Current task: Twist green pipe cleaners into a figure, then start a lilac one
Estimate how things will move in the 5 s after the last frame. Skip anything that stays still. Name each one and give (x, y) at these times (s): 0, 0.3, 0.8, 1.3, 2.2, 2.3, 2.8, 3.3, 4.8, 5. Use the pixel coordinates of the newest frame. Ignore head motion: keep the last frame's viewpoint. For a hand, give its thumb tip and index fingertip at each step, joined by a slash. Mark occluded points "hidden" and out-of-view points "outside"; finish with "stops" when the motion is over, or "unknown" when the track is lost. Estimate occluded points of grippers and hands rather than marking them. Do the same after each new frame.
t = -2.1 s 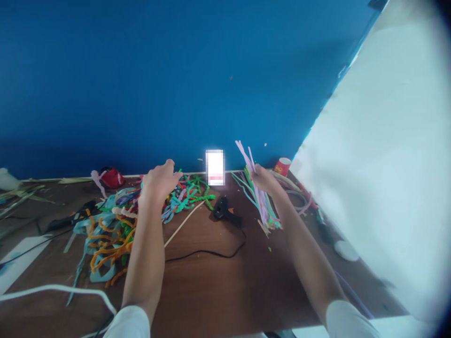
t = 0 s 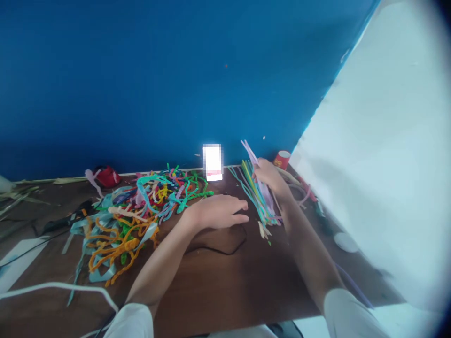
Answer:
bunch of lilac pipe cleaners: (261, 180) (262, 187) (257, 193) (257, 193) (257, 193) (257, 193) (257, 193) (257, 193) hidden hidden
lilac pipe cleaner: hidden hidden hidden (262, 168) (224, 163) (219, 158) (217, 160) (222, 160) (229, 161) (228, 160)
lilac pipe cleaner: hidden hidden hidden (267, 168) (279, 164) (304, 161) (320, 151) (243, 170) (233, 159) (232, 159)
left hand: (249, 218)/(247, 214) (234, 203)/(236, 195) (225, 197)/(228, 188) (227, 198)/(229, 190) (229, 169)/(236, 169) (224, 164)/(231, 161) (221, 160)/(228, 168) (225, 156)/(230, 163) (233, 162)/(225, 154) (232, 161)/(224, 155)
right hand: (255, 165)/(252, 168) (256, 171)/(257, 174) (251, 177)/(255, 175) (256, 164)/(257, 168) (276, 141)/(253, 160) (305, 136)/(266, 156) (320, 127)/(303, 135) (237, 169)/(230, 170) (233, 157)/(235, 163) (231, 158)/(234, 165)

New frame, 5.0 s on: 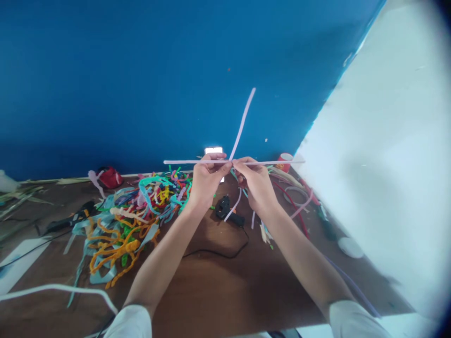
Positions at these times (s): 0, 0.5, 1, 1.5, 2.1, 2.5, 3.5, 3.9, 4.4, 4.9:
left hand: (235, 164)/(227, 157) (231, 162)/(222, 159) (233, 164)/(226, 160) (236, 163)/(233, 164) (234, 159)/(235, 168) (233, 159)/(234, 164) (230, 159)/(229, 161) (232, 160)/(229, 164) stops

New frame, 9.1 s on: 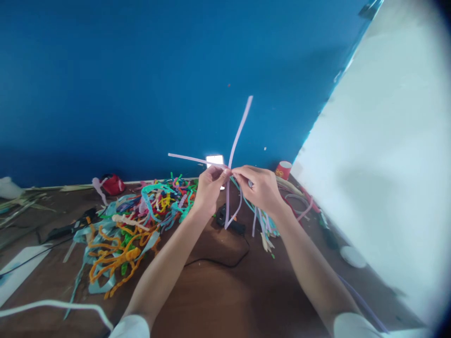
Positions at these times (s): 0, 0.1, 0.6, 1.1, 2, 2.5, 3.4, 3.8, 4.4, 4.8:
left hand: (233, 169)/(229, 172) (233, 169)/(229, 173) (233, 170)/(230, 171) (233, 169)/(230, 172) (231, 166)/(231, 167) (233, 168)/(231, 167) (233, 171)/(223, 167) (233, 173)/(223, 170) (234, 170)/(224, 163) (235, 170)/(223, 167)

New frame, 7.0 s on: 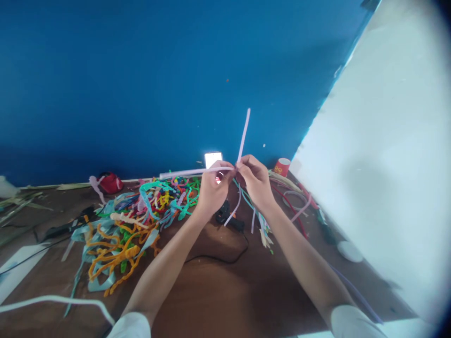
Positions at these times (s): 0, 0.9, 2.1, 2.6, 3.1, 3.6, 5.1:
lilac pipe cleaner: (236, 168) (235, 164) (229, 167) (228, 158) (220, 163) (204, 166) (215, 167)
lilac pipe cleaner: (233, 169) (232, 164) (227, 166) (218, 168) (214, 164) (202, 168) (215, 170)
left hand: (239, 172)/(237, 171) (234, 167)/(236, 170) (229, 165)/(230, 165) (226, 176)/(219, 154) (229, 170)/(228, 156) (214, 154)/(210, 162) (212, 159)/(210, 150)
right hand: (238, 163)/(239, 171) (236, 164)/(236, 166) (234, 171)/(228, 168) (228, 178)/(230, 181) (226, 187)/(225, 189) (219, 187)/(216, 186) (235, 170)/(227, 165)

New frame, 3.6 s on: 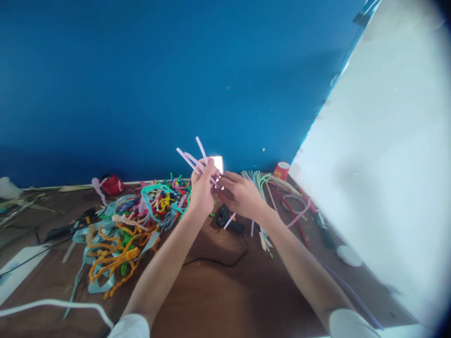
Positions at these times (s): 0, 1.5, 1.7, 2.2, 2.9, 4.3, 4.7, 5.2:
lilac pipe cleaner: (206, 169) (216, 170) (225, 175) (229, 175) (231, 180) (234, 178) stops
lilac pipe cleaner: (203, 171) (216, 173) (225, 177) (229, 178) (231, 184) (234, 180) stops
left hand: (215, 158)/(211, 165) (213, 163)/(211, 154) (237, 178)/(236, 168) (228, 173)/(225, 182) (233, 175)/(232, 190) (241, 181)/(238, 187) (249, 192)/(242, 183) (252, 190)/(245, 185)
right hand: (219, 190)/(217, 189) (235, 174)/(228, 169) (238, 175)/(228, 170) (239, 178)/(228, 174) (241, 180)/(236, 180) (238, 174)/(234, 174) (238, 176)/(235, 175) (239, 174)/(239, 172)

